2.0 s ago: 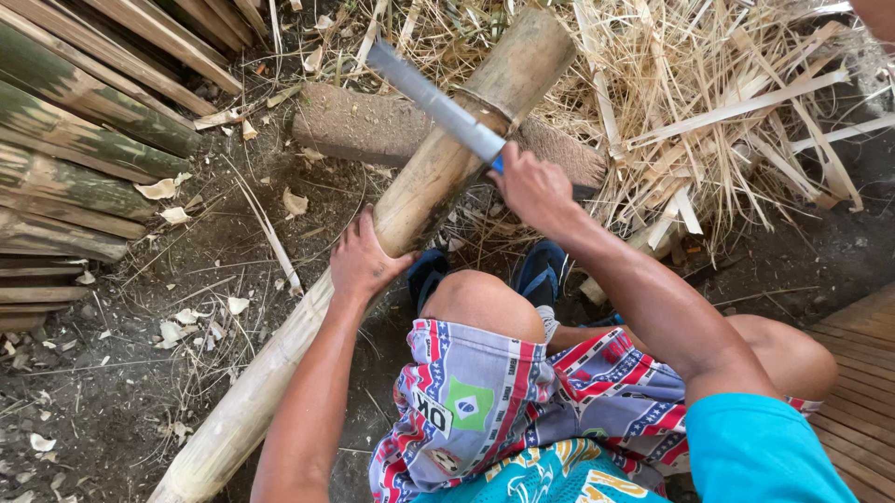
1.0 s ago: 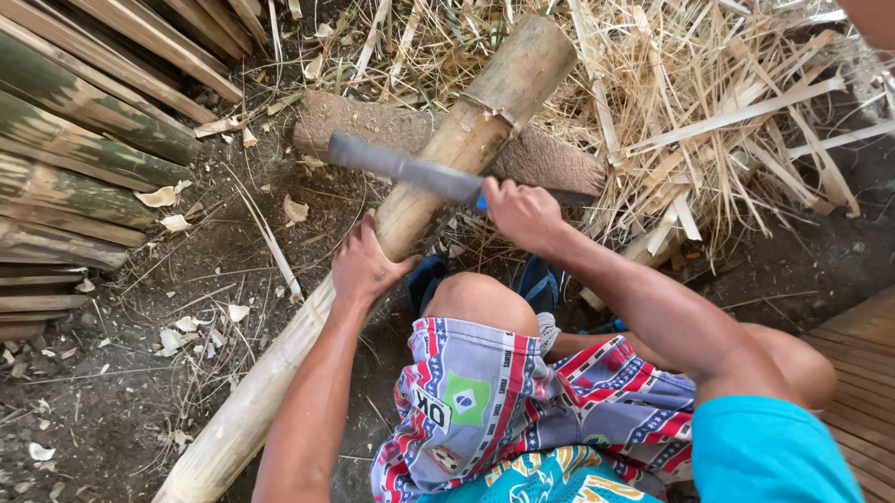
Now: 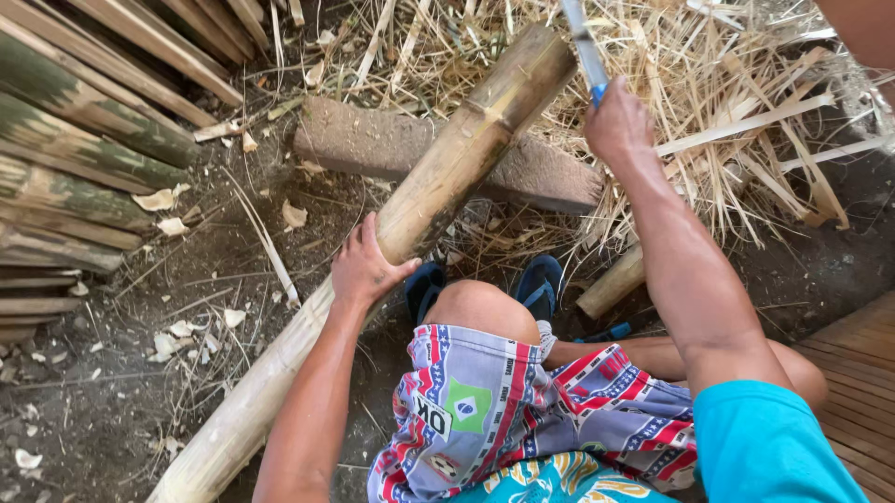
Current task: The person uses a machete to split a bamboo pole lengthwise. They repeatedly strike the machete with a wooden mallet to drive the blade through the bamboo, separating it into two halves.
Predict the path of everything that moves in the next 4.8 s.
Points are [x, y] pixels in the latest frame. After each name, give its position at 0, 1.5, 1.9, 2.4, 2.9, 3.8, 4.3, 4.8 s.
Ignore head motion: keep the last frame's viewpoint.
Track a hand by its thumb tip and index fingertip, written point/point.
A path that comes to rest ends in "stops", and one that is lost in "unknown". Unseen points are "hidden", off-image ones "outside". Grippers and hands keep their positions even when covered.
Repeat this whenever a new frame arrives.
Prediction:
thick bamboo pole: [352, 272] [353, 263] [349, 265] [348, 261] [347, 269] [355, 311] stops
machete with blue handle: [585, 49] [426, 196] [490, 78] [477, 99] [489, 117] [489, 143] [510, 130] [460, 209]
left hand: [417, 264]/[368, 210] [406, 252]/[365, 197] [406, 251]/[362, 203] [401, 248]/[372, 204] [403, 252]/[366, 207] [424, 293]/[376, 238] [430, 295]/[382, 239] [431, 290]/[379, 240]
right hand: [592, 111]/[604, 102] [489, 191]/[490, 181] [538, 134]/[539, 129] [529, 157]/[530, 150] [549, 150]/[553, 147] [540, 191]/[546, 182] [564, 180]/[567, 172] [531, 210]/[537, 207]

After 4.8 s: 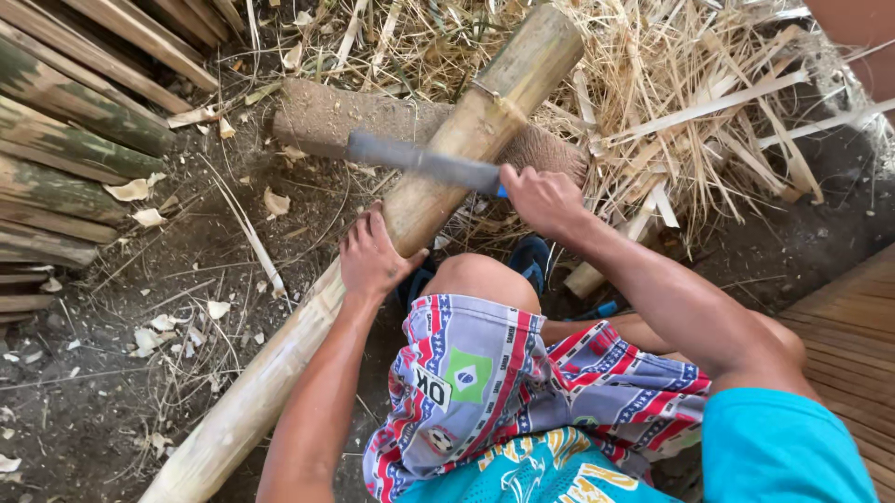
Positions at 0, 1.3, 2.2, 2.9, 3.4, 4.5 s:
thick bamboo pole: [354, 267] [333, 260] [348, 244] [337, 252] [335, 256] [346, 258]
machete with blue handle: [454, 170] [418, 177] [431, 152] [432, 156] [504, 72] [418, 195]
left hand: [426, 251]/[375, 200] [406, 240]/[349, 189] [400, 235]/[352, 180] [398, 238]/[348, 186] [397, 239]/[346, 188] [408, 253]/[354, 205]
right hand: [525, 171]/[530, 169] [490, 167]/[489, 157] [506, 141]/[508, 139] [508, 151]/[504, 149] [555, 124]/[554, 124] [490, 184]/[488, 176]

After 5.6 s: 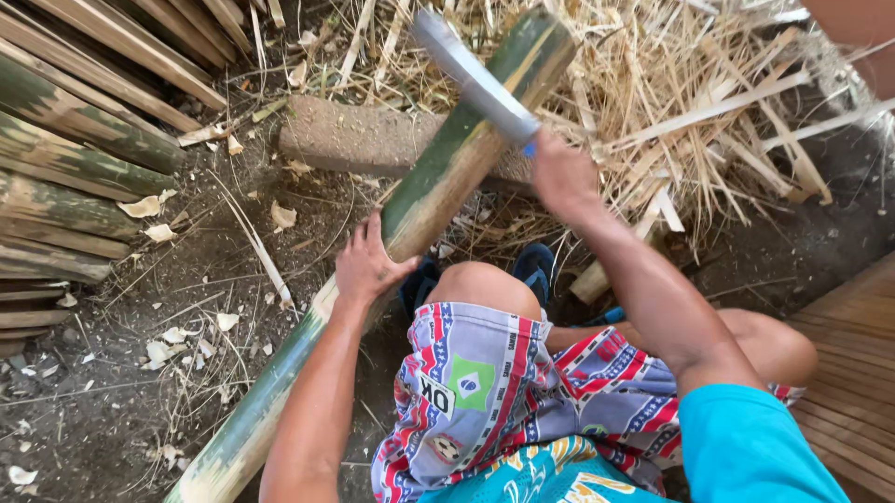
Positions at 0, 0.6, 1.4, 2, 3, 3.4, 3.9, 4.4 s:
thick bamboo pole: [358, 272] [355, 268] [355, 267] [352, 276] [349, 282] [347, 278] [342, 280] [341, 282]
machete with blue handle: [494, 101] [505, 85] [565, 76] [455, 130] [423, 201] [434, 193] [422, 187] [490, 90]
left hand: [418, 264]/[373, 207] [415, 261]/[368, 202] [415, 263]/[373, 206] [411, 263]/[360, 211] [400, 260]/[364, 211] stops
right hand: [547, 147]/[547, 144] [557, 133]/[557, 132] [581, 130]/[583, 126] [494, 177]/[509, 168] [492, 207]/[493, 194] [506, 185]/[503, 179] [493, 187]/[492, 180] [544, 133]/[546, 137]

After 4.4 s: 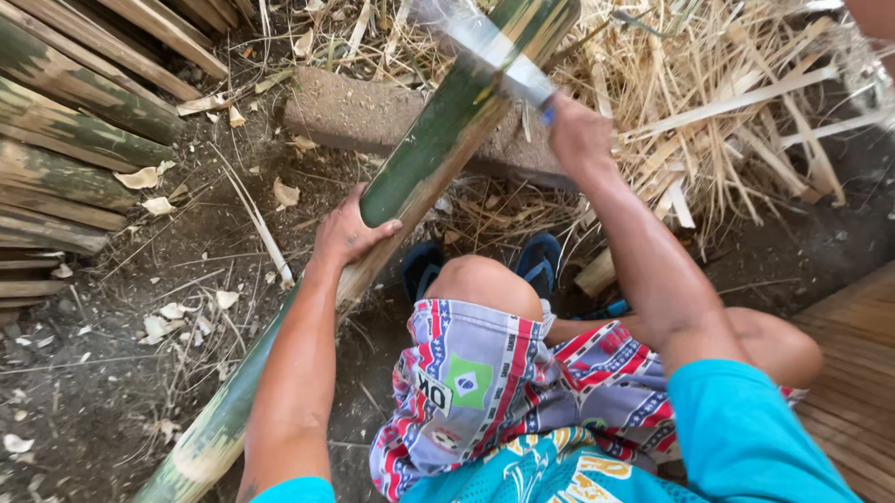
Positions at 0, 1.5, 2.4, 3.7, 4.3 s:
machete with blue handle: [503, 59] [528, 71] [434, 150] [453, 142] [456, 137]
left hand: [398, 228]/[361, 183] [411, 249]/[385, 193] [412, 241]/[364, 188] [424, 237]/[368, 187] [414, 250]/[371, 192]
right hand: [557, 107]/[559, 112] [569, 130]/[572, 136] [502, 184]/[502, 167] [527, 171]/[527, 167] [520, 181]/[520, 173]

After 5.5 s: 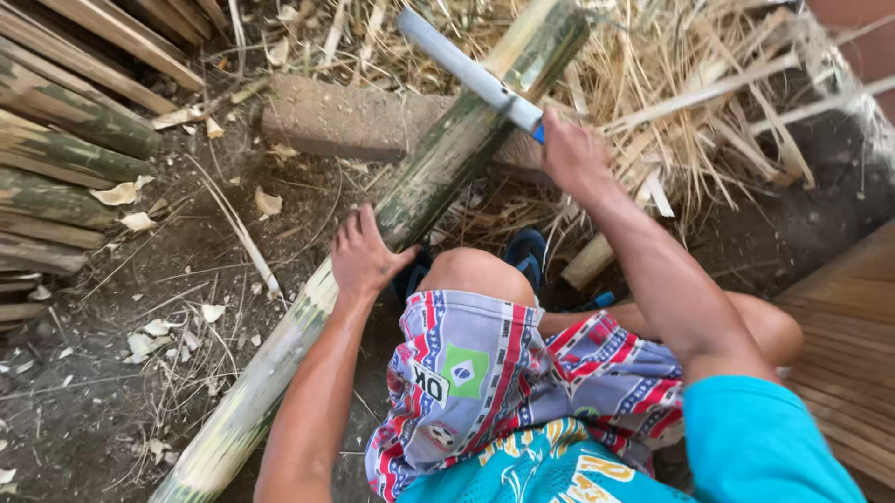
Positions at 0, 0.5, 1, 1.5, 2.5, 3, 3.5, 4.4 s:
thick bamboo pole: [351, 263] [351, 260] [352, 259] [351, 265] [313, 284] [316, 286] [277, 303] outside
machete with blue handle: [492, 89] [530, 52] [468, 138] [619, 56] [507, 107] stops
left hand: [416, 250]/[365, 202] [417, 249]/[364, 198] [421, 242]/[365, 196] [419, 250]/[367, 199] [373, 266]/[371, 264] [284, 349]/[302, 321] [248, 364]/[259, 334] outside
right hand: [548, 136]/[546, 128] [574, 111]/[576, 106] [539, 162]/[533, 155] [614, 112]/[622, 104] [402, 208]/[371, 163] [368, 271]/[290, 245] [344, 267]/[263, 246] [137, 311]/outside

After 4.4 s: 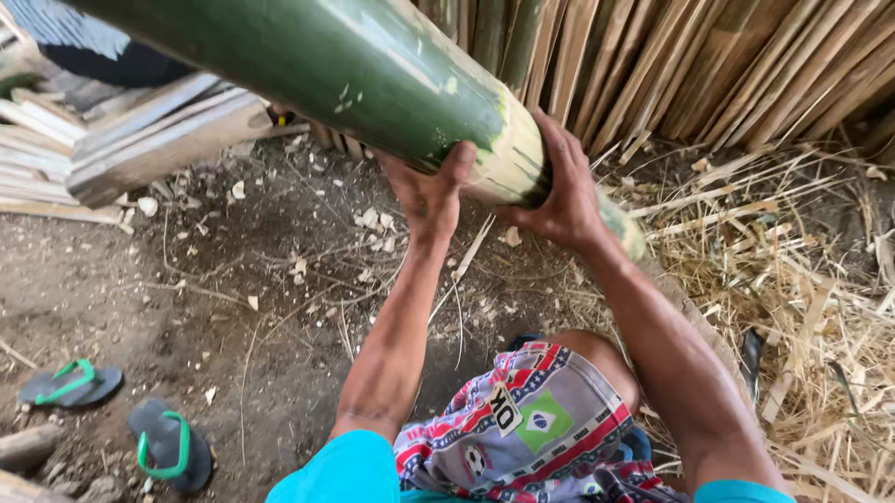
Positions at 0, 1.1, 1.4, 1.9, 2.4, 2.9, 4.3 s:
thick bamboo pole: [468, 123] [583, 241] [579, 279] [528, 295] [516, 280] [518, 314] [527, 333]
machete with blue handle: [751, 366] [751, 366] [751, 366] [751, 366] [751, 366] [751, 366] [747, 426]
left hand: [470, 147]/[369, 111] [507, 292]/[512, 225] [488, 320]/[507, 256] [556, 329]/[565, 267] [570, 322]/[591, 259] [606, 303]/[586, 298] [591, 383]/[589, 307]
right hand: [500, 217]/[542, 111] [597, 267]/[589, 247] [575, 310]/[564, 292] [540, 345]/[531, 334] [635, 319]/[625, 319] [679, 351]/[668, 364] [711, 491]/[738, 476]

